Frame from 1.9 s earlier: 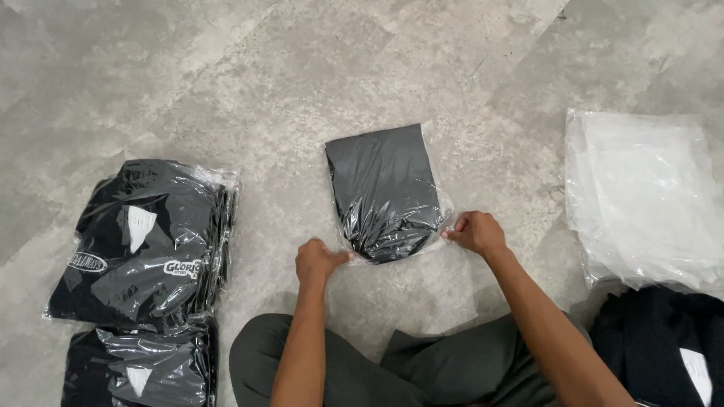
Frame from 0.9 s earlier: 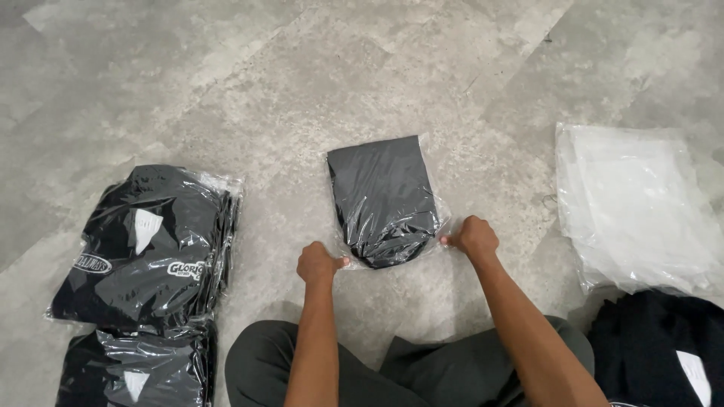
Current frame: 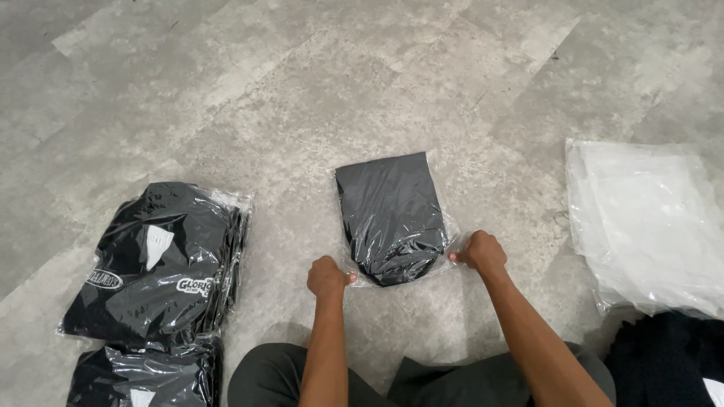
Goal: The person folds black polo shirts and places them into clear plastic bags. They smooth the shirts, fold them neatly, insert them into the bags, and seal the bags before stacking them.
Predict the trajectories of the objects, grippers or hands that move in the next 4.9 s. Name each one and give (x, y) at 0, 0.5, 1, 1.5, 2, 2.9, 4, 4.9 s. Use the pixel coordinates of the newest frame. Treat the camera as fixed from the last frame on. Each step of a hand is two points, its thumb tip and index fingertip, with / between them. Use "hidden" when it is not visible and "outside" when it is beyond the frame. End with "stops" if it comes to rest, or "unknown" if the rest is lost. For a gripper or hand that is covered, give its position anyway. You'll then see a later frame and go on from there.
black polo shirt in clear plastic bag: (391, 219) (391, 219) (391, 216) (391, 213) (390, 212) (391, 214) (388, 221) (414, 250)
left hand: (355, 281)/(337, 275) (357, 281)/(335, 274) (350, 272)/(333, 280) (408, 264)/(396, 227) (407, 262)/(405, 224) (407, 260)/(405, 224) (441, 281)/(434, 253) (394, 257)/(393, 238)
right hand: (451, 261)/(468, 255) (450, 260)/(467, 254) (456, 257)/(464, 251) (432, 253)/(432, 229) (408, 263)/(403, 221) (406, 259)/(402, 221) (383, 188)/(383, 169) (437, 303)/(423, 272)

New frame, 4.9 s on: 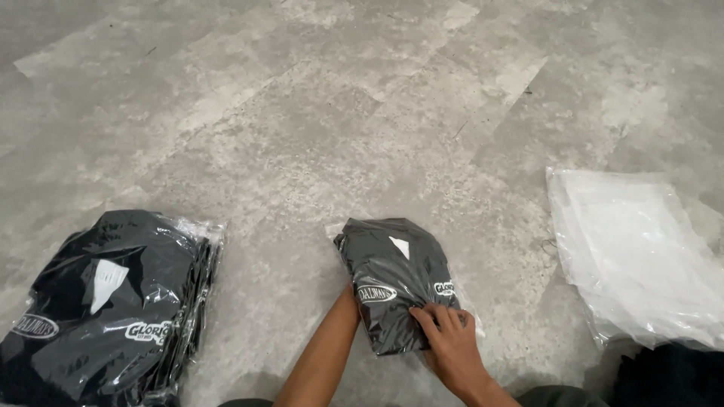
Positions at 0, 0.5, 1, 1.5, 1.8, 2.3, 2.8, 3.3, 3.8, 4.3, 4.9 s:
black polo shirt in clear plastic bag: (402, 285) (384, 291) (382, 289) (381, 287) (381, 287) (380, 286) (381, 286) (381, 285) (384, 290) (303, 277) outside
left hand: (379, 293)/(379, 272) (306, 267)/(292, 247) (382, 284)/(375, 254) (383, 285)/(375, 253) (383, 284)/(376, 254) (382, 284)/(376, 254) (383, 284)/(376, 254) (382, 283)/(375, 254) (345, 289)/(325, 283) (254, 268)/(247, 264) outside
right hand: (429, 344)/(413, 310) (375, 382)/(376, 325) (385, 284)/(390, 251) (386, 284)/(390, 251) (386, 284)/(389, 252) (386, 283)/(388, 252) (386, 284)/(388, 253) (386, 282)/(386, 253) (416, 280)/(429, 279) (333, 262)/(350, 258) outside

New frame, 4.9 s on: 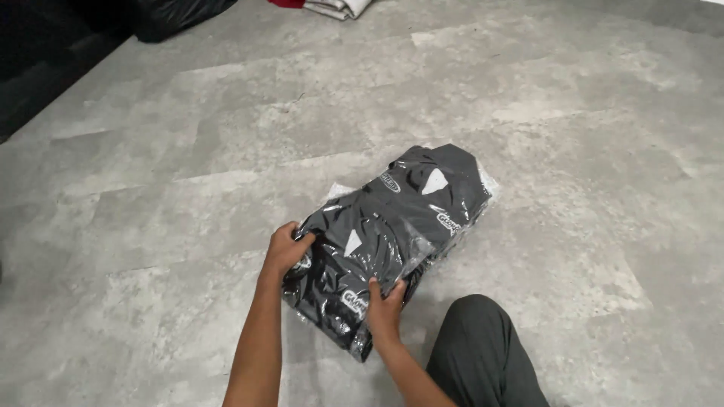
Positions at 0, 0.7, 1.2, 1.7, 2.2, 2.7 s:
left hand: (311, 236)/(304, 242) (335, 246)/(326, 248) (353, 260)/(354, 232) (355, 259)/(357, 234) (356, 260)/(359, 235) (378, 257)/(377, 231)
right hand: (376, 279)/(385, 278) (386, 284)/(406, 286) (339, 303)/(351, 268) (342, 302)/(356, 268) (344, 298)/(359, 266) (369, 291)/(380, 259)

